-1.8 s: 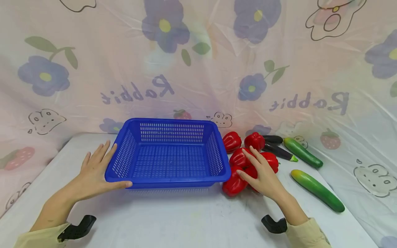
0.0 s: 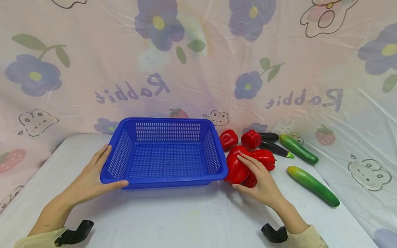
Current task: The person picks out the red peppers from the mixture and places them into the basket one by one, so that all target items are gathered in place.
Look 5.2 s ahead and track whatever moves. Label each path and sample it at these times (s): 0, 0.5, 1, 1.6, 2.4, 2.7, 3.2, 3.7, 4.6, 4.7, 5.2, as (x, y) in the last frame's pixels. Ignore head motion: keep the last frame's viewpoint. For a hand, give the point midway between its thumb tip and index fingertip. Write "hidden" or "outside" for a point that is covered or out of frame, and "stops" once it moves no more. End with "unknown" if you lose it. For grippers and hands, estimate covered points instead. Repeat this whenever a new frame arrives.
red bell pepper: (237, 169) (239, 161) (240, 155) (234, 145) (214, 139) (205, 138) (195, 137) (185, 133) (171, 128) (169, 127) (158, 127)
right hand: (238, 173) (242, 166) (243, 158) (238, 148) (215, 141) (206, 140) (196, 139) (186, 134) (170, 129) (169, 127) (157, 128)

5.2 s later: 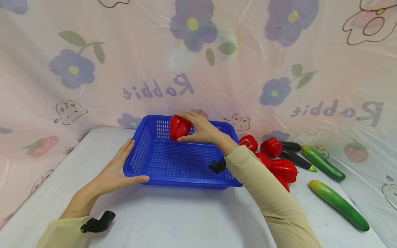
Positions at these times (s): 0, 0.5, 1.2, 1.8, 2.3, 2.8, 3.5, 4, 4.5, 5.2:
red bell pepper: (180, 127) (170, 131) (161, 140) stops
right hand: (178, 128) (169, 132) (159, 141) (159, 142) (160, 131) (162, 132) (175, 130) (186, 129) (198, 128) (215, 128)

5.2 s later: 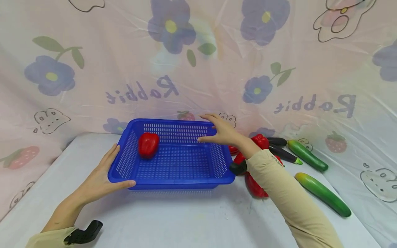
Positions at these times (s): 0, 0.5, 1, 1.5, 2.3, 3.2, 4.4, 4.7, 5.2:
red bell pepper: (234, 148) (234, 148) (234, 148) (234, 148) (234, 143) (235, 142) (238, 128) (237, 124) (233, 118)
right hand: (201, 128) (216, 126) (231, 127) (235, 134) (234, 140) (235, 139) (238, 127) (237, 123) (233, 117)

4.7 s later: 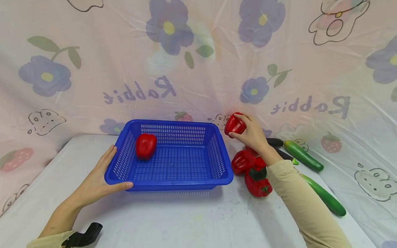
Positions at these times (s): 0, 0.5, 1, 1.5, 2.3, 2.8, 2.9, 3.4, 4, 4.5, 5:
red bell pepper: (235, 125) (231, 119) (222, 115) (210, 116) (193, 124) (185, 129) (184, 129) (179, 136) (178, 141) (178, 146) (178, 146)
right hand: (235, 124) (230, 118) (222, 114) (208, 116) (190, 124) (183, 130) (181, 131) (177, 137) (175, 142) (176, 146) (176, 145)

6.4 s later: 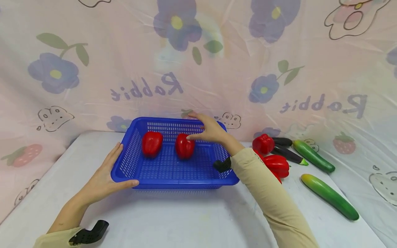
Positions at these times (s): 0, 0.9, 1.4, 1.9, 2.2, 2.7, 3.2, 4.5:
red bell pepper: (257, 156) (257, 156) (257, 156) (257, 156) (257, 156) (257, 156) (257, 156) (254, 167)
right hand: (188, 127) (208, 123) (221, 124) (230, 126) (236, 131) (242, 139) (245, 147) (250, 157)

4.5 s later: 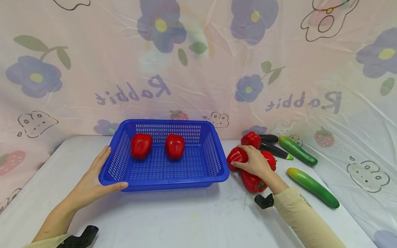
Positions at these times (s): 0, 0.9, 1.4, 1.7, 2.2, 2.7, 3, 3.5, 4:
red bell pepper: (238, 159) (238, 152) (239, 135) (233, 127) (223, 124) (210, 129) (205, 133) (200, 136) (197, 138)
right hand: (238, 155) (238, 150) (238, 133) (234, 126) (222, 123) (208, 128) (203, 132) (199, 135) (196, 138)

